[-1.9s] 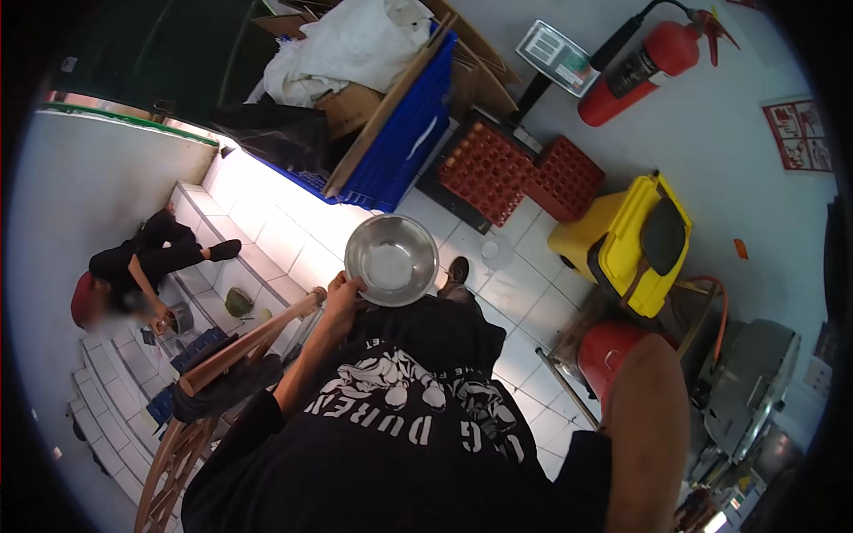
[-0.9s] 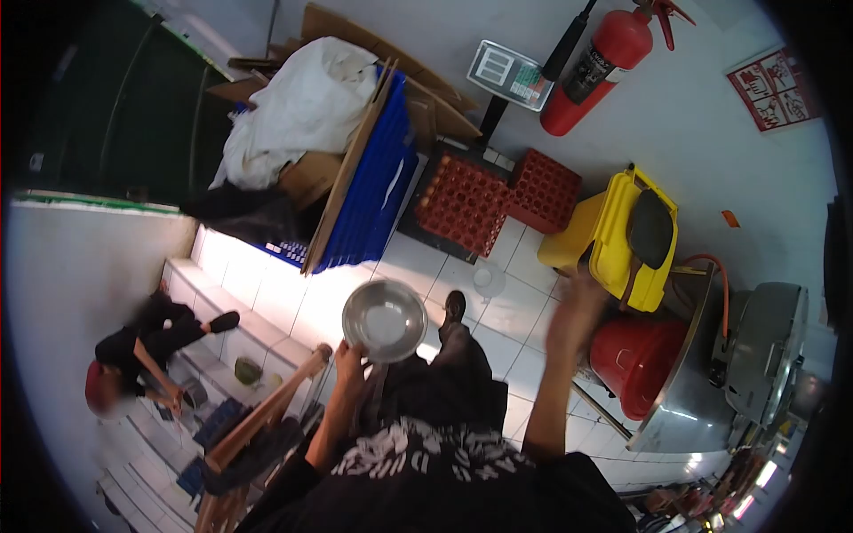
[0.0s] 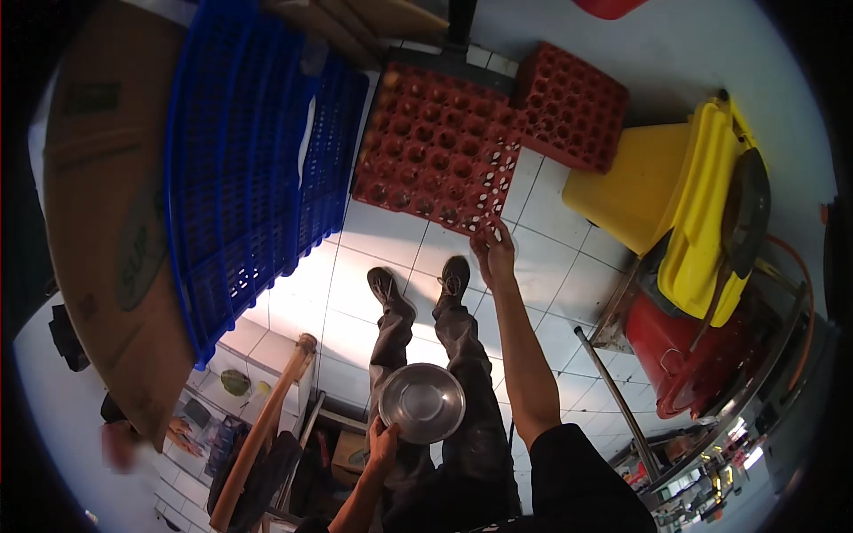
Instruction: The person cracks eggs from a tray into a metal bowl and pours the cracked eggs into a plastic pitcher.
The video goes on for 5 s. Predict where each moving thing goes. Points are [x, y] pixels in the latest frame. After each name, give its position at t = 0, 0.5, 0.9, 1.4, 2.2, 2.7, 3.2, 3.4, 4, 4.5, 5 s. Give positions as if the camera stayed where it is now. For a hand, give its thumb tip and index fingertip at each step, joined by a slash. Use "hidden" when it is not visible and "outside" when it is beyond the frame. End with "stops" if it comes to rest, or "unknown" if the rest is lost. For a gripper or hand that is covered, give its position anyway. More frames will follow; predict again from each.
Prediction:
metal bowl: [421, 402] [418, 402] [417, 407] [413, 398] [407, 385] [408, 390] [408, 395] [410, 386] [417, 345] [530, 308] [543, 218]
empty red egg tray: [440, 149] [566, 121] [584, 103] [584, 103] [591, 99] [585, 114] [572, 97] [573, 104] stops
left hand: [397, 426]/[395, 415] [389, 423]/[388, 411] [389, 428]/[388, 416] [389, 423]/[388, 407] [389, 412]/[385, 394] [390, 417]/[386, 398] [388, 419]/[386, 402] [392, 413]/[389, 397] [397, 381]/[392, 365] [407, 415]/[397, 395] [386, 393]/[372, 366]
right hand: [489, 226]/[490, 216] [620, 210]/[617, 199] [546, 269]/[552, 255] [510, 316]/[504, 310] [585, 126]/[589, 117] [641, 151]/[645, 142] [594, 140]/[607, 123] [559, 143]/[565, 142] [454, 352]/[454, 322] [532, 337]/[541, 323] [547, 239]/[545, 242]

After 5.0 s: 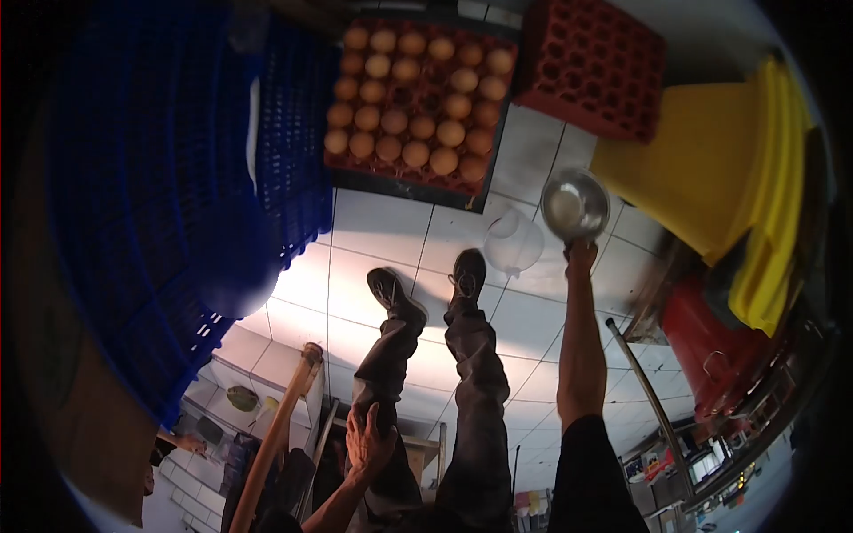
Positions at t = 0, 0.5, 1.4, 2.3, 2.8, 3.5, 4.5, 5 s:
metal bowl: [574, 207] [533, 172] [524, 171] stops
brown egg: [480, 141] [480, 141] [480, 141] [480, 141] [480, 141] [480, 141] [480, 141] [483, 124]
left hand: [392, 434]/[373, 405] [377, 424]/[358, 395] [359, 515]/[363, 506] outside/[360, 532] outside/[360, 523] [345, 527]/[356, 507] outside/[418, 531] [472, 192]/[473, 172]
right hand: [579, 232]/[576, 235] [540, 197]/[541, 199] [525, 465]/[535, 449] [325, 502]/[340, 484] [339, 518]/[359, 505] outside [530, 509]/[541, 495] [480, 153]/[488, 135]

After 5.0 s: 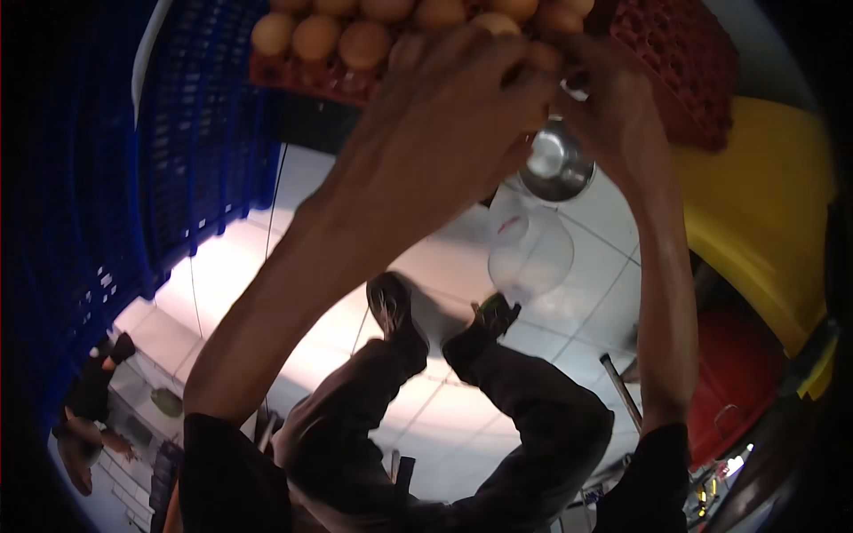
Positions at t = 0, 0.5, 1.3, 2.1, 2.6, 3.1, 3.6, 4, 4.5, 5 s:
clear plastic pitcher: [530, 251] [530, 251] [602, 265] stops
brown egg: [540, 61] [533, 112] [524, 234] [488, 269] [496, 277] [492, 281] [497, 280] [500, 281] [502, 280] [497, 272]
brown egg: [560, 20] [670, 136] hidden [545, 254] [521, 295] [516, 295] [521, 295] [521, 294] [521, 290] hidden
left hand: [528, 141]/[545, 90] [524, 134]/[556, 93] [552, 229]/[540, 198] [500, 269]/[493, 259] [499, 269]/[500, 260] [496, 273]/[499, 266] [503, 288]/[498, 267] [502, 295]/[495, 267] [503, 294]/[500, 272] [486, 290]/[495, 263]
right hand: [546, 73]/[560, 49] [683, 140]/[673, 113] [623, 267]/[626, 261] [540, 257]/[542, 236] [511, 301]/[529, 280] [508, 299]/[523, 279] [505, 294]/[506, 272] [504, 296]/[504, 272] [506, 292]/[507, 267] [524, 282]/[527, 266]

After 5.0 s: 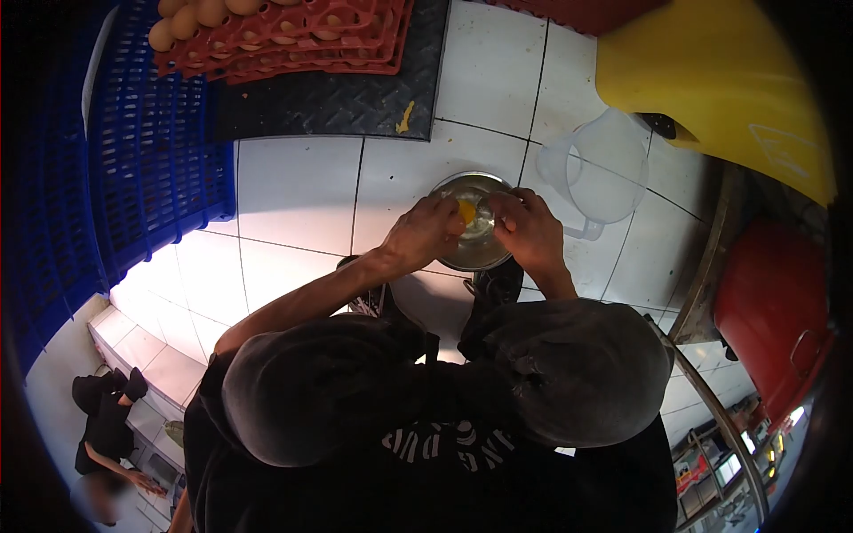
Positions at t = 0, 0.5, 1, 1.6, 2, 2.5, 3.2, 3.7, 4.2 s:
metal bowl: [475, 221] [475, 221] [472, 221] [473, 210] [489, 190] stops
brown egg: [458, 213] [463, 224] [339, 55] outside stops
brown egg: outside outside outside outside outside outside [436, 100] [419, 100] [435, 100]
left hand: [453, 241]/[456, 205] [464, 250]/[468, 195] [351, 71]/[326, 8] outside outside outside [400, 59]/[435, 84] [406, 80]/[414, 72] [445, 81]/[445, 73]
right hand: [501, 221]/[497, 198] [485, 233]/[481, 209] [513, 233]/[528, 229] [519, 211]/[523, 215] [533, 199]/[539, 203] outside/[532, 532] unknown

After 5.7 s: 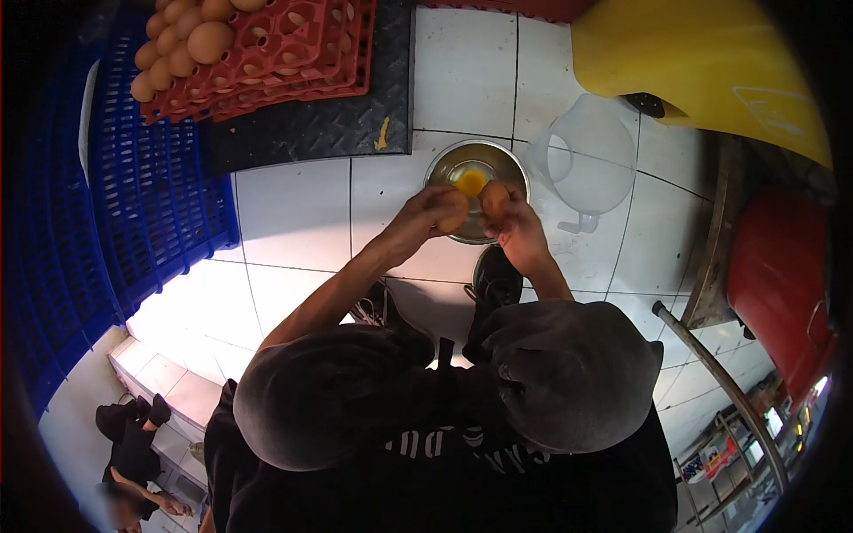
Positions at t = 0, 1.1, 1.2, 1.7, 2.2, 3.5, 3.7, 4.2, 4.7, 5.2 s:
brown egg: [496, 200] [477, 200] [477, 199] [474, 197] [474, 194] [484, 186] [427, 82] [284, 12] stops
brown egg: [450, 211] [447, 193] [447, 190] [445, 194] [450, 194] [435, 203] [431, 199] [448, 213] [451, 208] [461, 210]
brown egg: outside outside outside outside outside outside outside outside [475, 151] [490, 204]
left hand: [455, 200]/[455, 191] [475, 207]/[457, 197] [476, 206]/[458, 198] [472, 214]/[456, 199] [474, 216]/[460, 194] [461, 212]/[460, 180] [447, 202]/[450, 183] [456, 222]/[455, 196] [445, 189]/[462, 185] [458, 191]/[468, 189]
right hand: [505, 203]/[496, 183] [507, 185]/[486, 190] [511, 181]/[485, 190] [476, 211]/[476, 191] [482, 212]/[477, 187] [470, 213]/[469, 169] [394, 124]/[397, 51] outside [472, 164]/[480, 123] [483, 221]/[500, 188]

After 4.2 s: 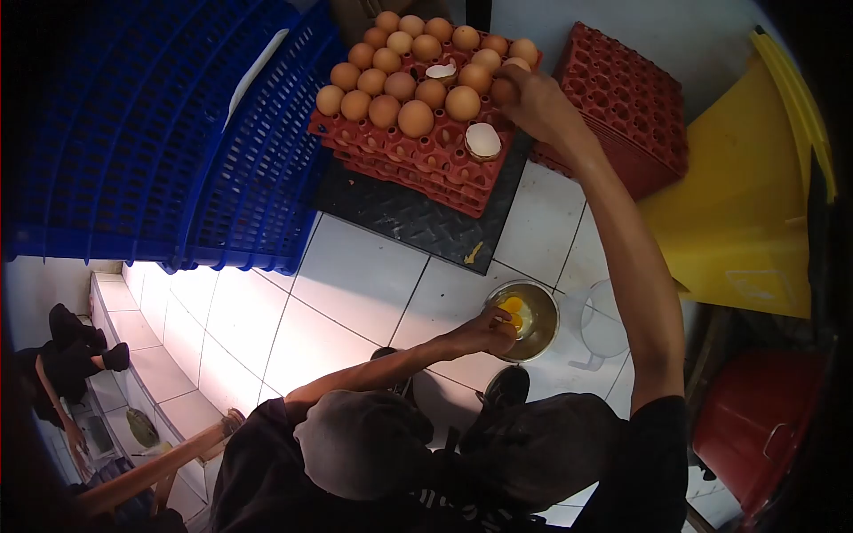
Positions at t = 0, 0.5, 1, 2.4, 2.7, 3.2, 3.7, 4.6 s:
brown egg: [503, 329] [506, 326] [513, 330] [521, 318] [523, 316] [526, 314] [525, 320] [415, 53]
brown egg: [504, 91] [547, 292] [535, 332] [541, 328] [546, 327] [542, 335] stops
left hand: [509, 337]/[510, 319] [509, 311]/[517, 312] [516, 315]/[519, 316] [518, 331]/[519, 308] [513, 329]/[518, 308] [504, 334]/[519, 306] [523, 339]/[528, 306] [432, 65]/[411, 29]
right hand: [501, 99]/[504, 72] [544, 300]/[557, 274] [528, 341]/[547, 322] [524, 332]/[531, 312] [534, 329]/[537, 309] [543, 326]/[548, 305] [539, 327]/[525, 314] [542, 327]/[535, 305]

